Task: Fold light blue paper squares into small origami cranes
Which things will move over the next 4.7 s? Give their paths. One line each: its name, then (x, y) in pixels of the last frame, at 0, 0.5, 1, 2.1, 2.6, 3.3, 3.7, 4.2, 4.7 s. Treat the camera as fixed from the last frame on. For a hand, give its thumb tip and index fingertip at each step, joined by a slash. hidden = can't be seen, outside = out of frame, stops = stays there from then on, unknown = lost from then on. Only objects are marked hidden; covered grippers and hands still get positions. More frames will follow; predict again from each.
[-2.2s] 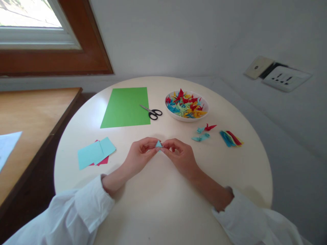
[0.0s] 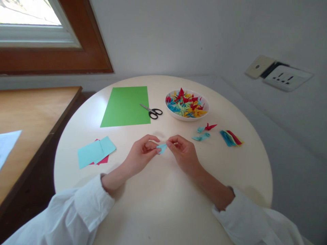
left hand: (165, 149)/(160, 143) (163, 149)/(160, 144) (161, 143)/(159, 143) (161, 150)/(156, 157) (161, 147)/(159, 150) (160, 145)/(160, 144) (161, 149)/(162, 144) (161, 146)/(159, 145) (160, 145)/(158, 146)
right hand: (167, 142)/(167, 145) (163, 145)/(162, 144) (167, 143)/(163, 140) (162, 147)/(160, 148) (163, 146)/(163, 148) (163, 147)/(161, 143) (163, 147)/(161, 143) (163, 148)/(161, 145) (163, 146)/(161, 146)

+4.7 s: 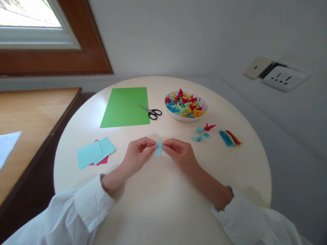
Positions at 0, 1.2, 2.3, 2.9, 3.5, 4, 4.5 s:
left hand: (159, 145)/(158, 147) (156, 144)/(159, 142) (158, 144)/(159, 142) (159, 146)/(160, 144) (158, 147)/(160, 146) (161, 147)/(158, 152) (164, 150)/(162, 155)

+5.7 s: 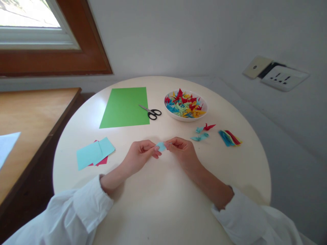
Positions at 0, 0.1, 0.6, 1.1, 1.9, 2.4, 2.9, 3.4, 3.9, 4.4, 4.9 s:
left hand: (162, 147)/(160, 154) (161, 145)/(160, 151) (154, 141)/(157, 139) (158, 143)/(158, 142) (160, 147)/(158, 148) (160, 145)/(157, 146) (158, 145)/(157, 146) (159, 145)/(155, 147) (158, 144)/(154, 146) stops
right hand: (164, 144)/(165, 146) (165, 143)/(165, 145) (166, 142)/(164, 137) (162, 147)/(162, 143) (162, 146)/(162, 146) (160, 146)/(162, 145) (161, 144)/(162, 145) (161, 145)/(162, 146) (161, 145)/(163, 144) (159, 146)/(163, 147) (159, 145)/(166, 144)

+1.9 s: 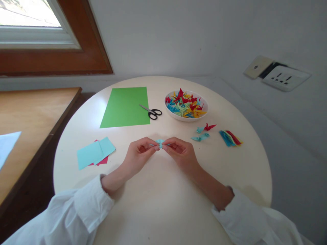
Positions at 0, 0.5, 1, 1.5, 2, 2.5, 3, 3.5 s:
left hand: (161, 147)/(158, 148) (160, 145)/(158, 146) (158, 145)/(157, 146) (159, 145)/(156, 147) (158, 144)/(154, 146) (159, 145)/(154, 147) (158, 144)/(153, 147) (158, 144)/(150, 141)

